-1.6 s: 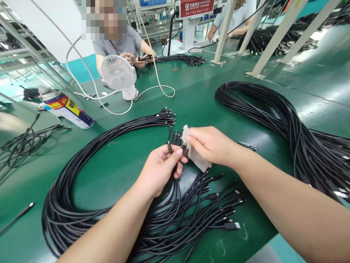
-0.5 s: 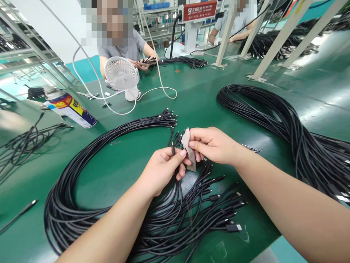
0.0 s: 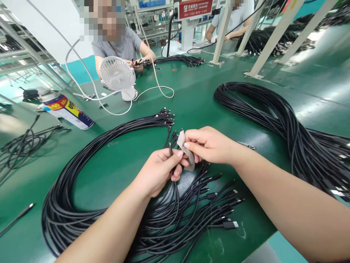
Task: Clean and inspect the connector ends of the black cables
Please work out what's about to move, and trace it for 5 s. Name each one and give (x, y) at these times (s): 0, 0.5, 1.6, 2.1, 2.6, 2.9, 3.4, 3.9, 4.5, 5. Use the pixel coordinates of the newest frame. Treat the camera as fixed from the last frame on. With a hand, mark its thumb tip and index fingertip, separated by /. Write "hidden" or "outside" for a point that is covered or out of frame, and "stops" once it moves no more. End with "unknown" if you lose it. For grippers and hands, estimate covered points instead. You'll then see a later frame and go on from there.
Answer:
small grey-white wiping cloth: (185, 148) (186, 152) (185, 149) (190, 154) (188, 145) (185, 153) (187, 159) (190, 140) (185, 152) (188, 144)
left hand: (189, 151)/(187, 160) (189, 152)/(186, 162) (188, 151)/(188, 160) (189, 154)/(187, 161) (190, 156)/(181, 156) (193, 159)/(180, 158) (191, 159)/(181, 160) (192, 157)/(179, 157) (189, 155)/(178, 157) (196, 159)/(184, 159)
right hand: (186, 147)/(186, 153) (183, 150)/(187, 152) (181, 149)/(187, 149) (183, 152)/(190, 152) (184, 143)/(188, 144) (182, 154)/(187, 154) (185, 159)/(186, 156) (188, 140)/(193, 141) (183, 144)/(186, 150) (183, 131)/(188, 139)

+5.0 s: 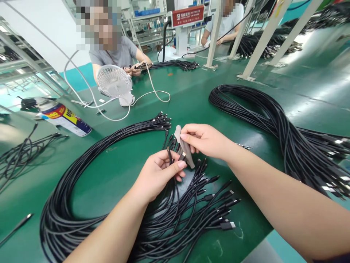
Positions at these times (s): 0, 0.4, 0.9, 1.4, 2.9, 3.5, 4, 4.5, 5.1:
small grey-white wiping cloth: (184, 147) (179, 144) (178, 147) (188, 144) (184, 155) (177, 154) (183, 145) (171, 141) (180, 145)
bunch of black USB cables: (173, 169) (172, 168) (169, 167) (167, 164) (166, 169) (165, 167) (165, 166) (170, 167) (167, 165)
left hand: (191, 162)/(181, 162) (183, 152)/(177, 158) (185, 155)/(176, 157) (180, 152)/(177, 158) (179, 150)/(181, 159) (184, 155)/(173, 157) (182, 154)/(173, 154) (187, 158)/(181, 159) (183, 154)/(178, 153)
right hand: (179, 135)/(184, 142) (178, 156)/(179, 151) (176, 145)/(182, 150) (181, 131)/(187, 140) (176, 142)/(181, 149) (173, 144)/(178, 154) (181, 136)/(185, 144) (175, 137)/(173, 147) (175, 145)/(179, 149)

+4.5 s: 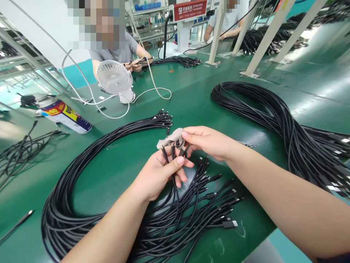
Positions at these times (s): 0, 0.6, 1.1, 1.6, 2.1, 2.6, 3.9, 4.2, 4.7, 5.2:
small grey-white wiping cloth: (173, 139) (182, 143) (184, 150) (186, 150) (184, 145) (185, 143) (199, 114) (207, 117) stops
bunch of black USB cables: (172, 165) (169, 163) (167, 160) (167, 159) (168, 161) (167, 160) (164, 159) (195, 172) stops
bunch of black USB cables: (170, 138) (170, 138) (170, 138) (170, 138) (170, 138) (170, 138) (170, 138) (170, 138) (168, 149) (172, 145)
black pen-like tool: (224, 143) (224, 143) (224, 143) (224, 143) (224, 143) (224, 143) hidden (201, 132) (198, 126) (207, 131)
left hand: (190, 156)/(183, 157) (185, 151)/(180, 151) (179, 147)/(178, 165) (182, 146)/(179, 162) (182, 146)/(182, 161) (179, 145)/(181, 156) (184, 149)/(173, 154) (200, 177)/(199, 170) (163, 157)/(159, 159) (166, 153)/(166, 155)
right hand: (177, 134)/(175, 145) (177, 142)/(181, 147) (176, 144)/(183, 145) (177, 146)/(185, 144) (177, 137)/(185, 142) (183, 134)/(193, 140) (197, 124)/(195, 104) (199, 134)/(202, 130) (198, 129)/(198, 127) (182, 124)/(187, 124)

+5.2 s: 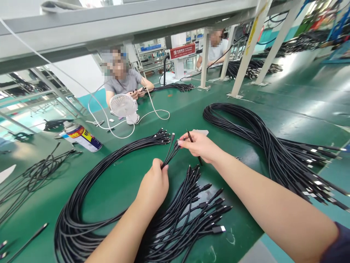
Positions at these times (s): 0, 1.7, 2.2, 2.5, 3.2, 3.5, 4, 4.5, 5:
black pen-like tool: (195, 147) hidden (197, 143) (198, 147) (194, 144) (190, 148) (188, 148) stops
left hand: (165, 166)/(165, 168) (175, 164)/(176, 168) (178, 169)/(178, 168) (178, 170)/(178, 167) (178, 166)/(178, 169) (179, 165)/(178, 170) (175, 164)/(172, 176) (177, 165)/(179, 172) (179, 169)/(176, 180)

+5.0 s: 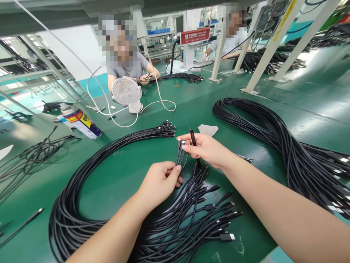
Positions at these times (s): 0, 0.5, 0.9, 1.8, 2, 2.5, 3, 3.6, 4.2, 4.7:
bunch of black USB cables: (180, 160) (182, 164) (178, 164) (173, 163) (172, 161) (171, 160) (167, 159) (168, 162) stops
black pen-like tool: (195, 145) (193, 149) (189, 150) (189, 148) (188, 148) (188, 149) (182, 154) (181, 155) (181, 156) (185, 155)
left hand: (185, 167)/(181, 178) (193, 166)/(190, 173) (191, 166)/(189, 172) (183, 157)/(186, 159) (182, 156)/(184, 161) (179, 157)/(184, 161) (181, 158)/(175, 162) (183, 160)/(173, 162) stops
right hand: (179, 148)/(176, 140) (178, 160)/(173, 152) (174, 160)/(173, 155) (175, 154)/(178, 155) (174, 154)/(176, 156) (190, 150)/(182, 151) (187, 155)/(178, 154) (186, 155)/(179, 154) (186, 155)/(180, 156) (188, 155)/(178, 151)

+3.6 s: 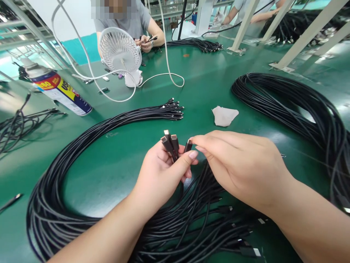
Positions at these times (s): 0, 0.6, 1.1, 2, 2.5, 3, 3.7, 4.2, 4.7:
black pen-like tool: (197, 145) (196, 146) (202, 145) (213, 144) (220, 136) (198, 142) (198, 145) hidden hidden
left hand: (200, 152)/(184, 154) (199, 151)/(186, 153) (199, 151)/(186, 152) (199, 149)/(190, 152) (198, 151)/(189, 152) (195, 146)/(195, 158) (194, 146)/(199, 164) (195, 146)/(196, 152) (195, 145)/(198, 150)
right hand: (206, 146)/(193, 143) (205, 146)/(193, 145) (208, 145)/(191, 139) (198, 144)/(193, 144) (206, 136)/(204, 141) (206, 142)/(194, 144) (209, 144)/(195, 144) (212, 145)/(196, 141) (214, 143)/(198, 138)

